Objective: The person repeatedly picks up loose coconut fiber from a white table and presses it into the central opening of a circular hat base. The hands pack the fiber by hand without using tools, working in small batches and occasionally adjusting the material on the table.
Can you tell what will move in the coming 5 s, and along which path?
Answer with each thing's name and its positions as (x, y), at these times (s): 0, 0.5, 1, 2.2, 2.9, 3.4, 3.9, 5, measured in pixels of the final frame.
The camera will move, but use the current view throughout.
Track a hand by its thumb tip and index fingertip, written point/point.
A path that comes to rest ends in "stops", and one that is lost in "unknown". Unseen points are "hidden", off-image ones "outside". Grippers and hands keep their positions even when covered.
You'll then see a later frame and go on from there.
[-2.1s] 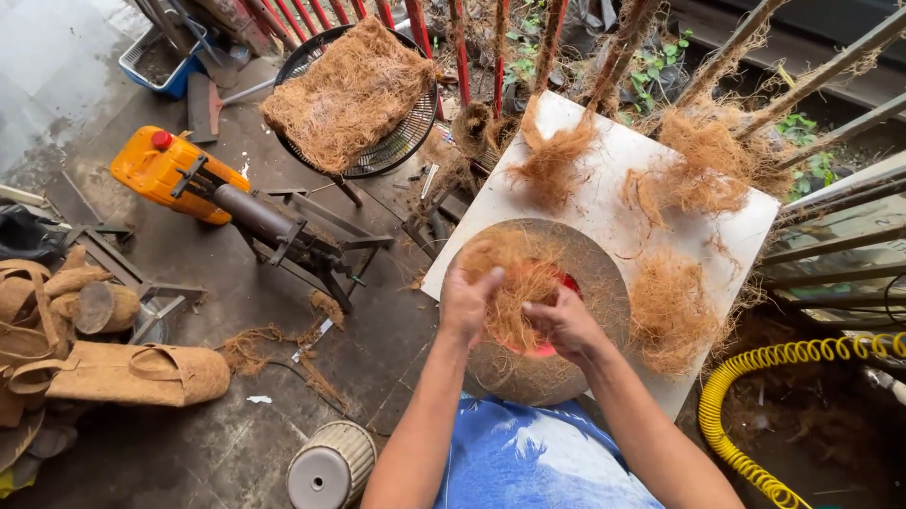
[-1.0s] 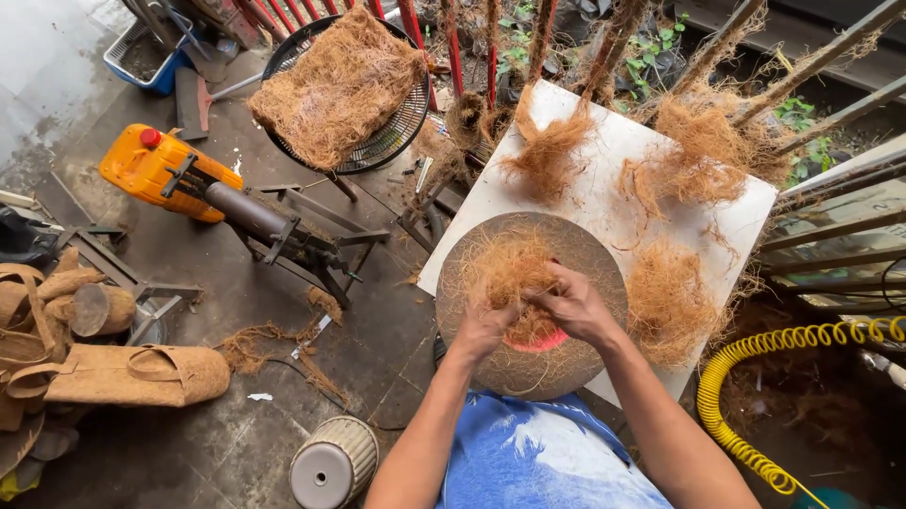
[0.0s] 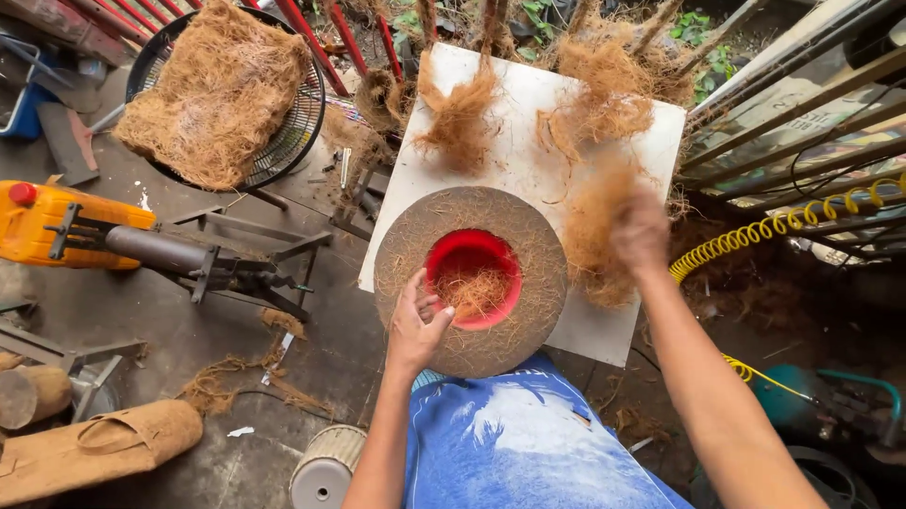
dense coconut fiber clump: (460, 124) (460, 124) (460, 124) (516, 169) (556, 263) (475, 282) (462, 280) (447, 279)
left hand: (452, 312)/(423, 271) (430, 304)/(410, 266) (415, 240)/(407, 204) (488, 145)/(494, 142) (460, 133)/(429, 93) (463, 284)/(459, 280) (450, 279)/(454, 295) (410, 254)/(397, 238)
right hand: (613, 212)/(631, 185) (610, 202)/(625, 165) (481, 121)/(451, 68) (504, 182)/(505, 181) (568, 273)/(578, 252) (502, 255)/(497, 270) (472, 294)/(458, 279) (465, 260)/(465, 256)

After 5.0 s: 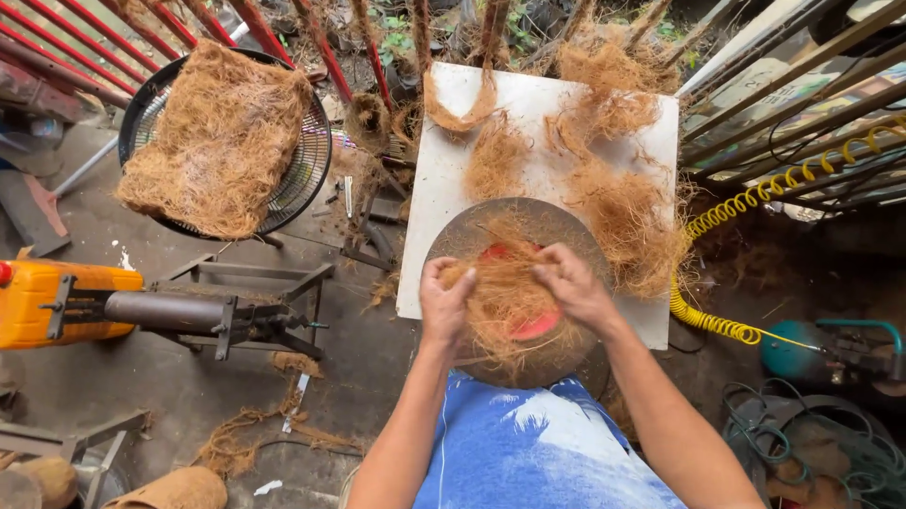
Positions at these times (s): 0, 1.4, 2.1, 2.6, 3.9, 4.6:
dense coconut fiber clump: (504, 290) (506, 283) (527, 263) (527, 253) (508, 280) (522, 267)
left hand: (474, 272)/(454, 259) (458, 270)/(430, 236) (534, 286)/(509, 233) (539, 289)/(512, 238) (486, 283)/(477, 250) (525, 270)/(515, 253)
right hand: (536, 269)/(532, 264) (631, 222)/(626, 229) (550, 261)/(551, 259) (539, 268)/(538, 267) (621, 236)/(633, 233) (538, 256)/(535, 252)

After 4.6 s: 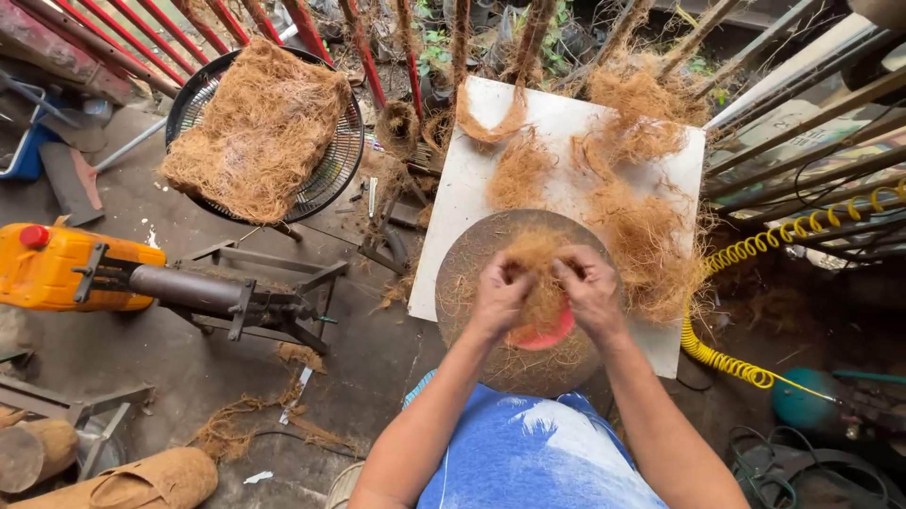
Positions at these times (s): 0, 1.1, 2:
left hand: (540, 275)/(532, 258) (509, 293)/(500, 262) (504, 262)/(498, 252)
right hand: (554, 263)/(551, 259) (635, 233)/(632, 222) (606, 252)/(598, 245)

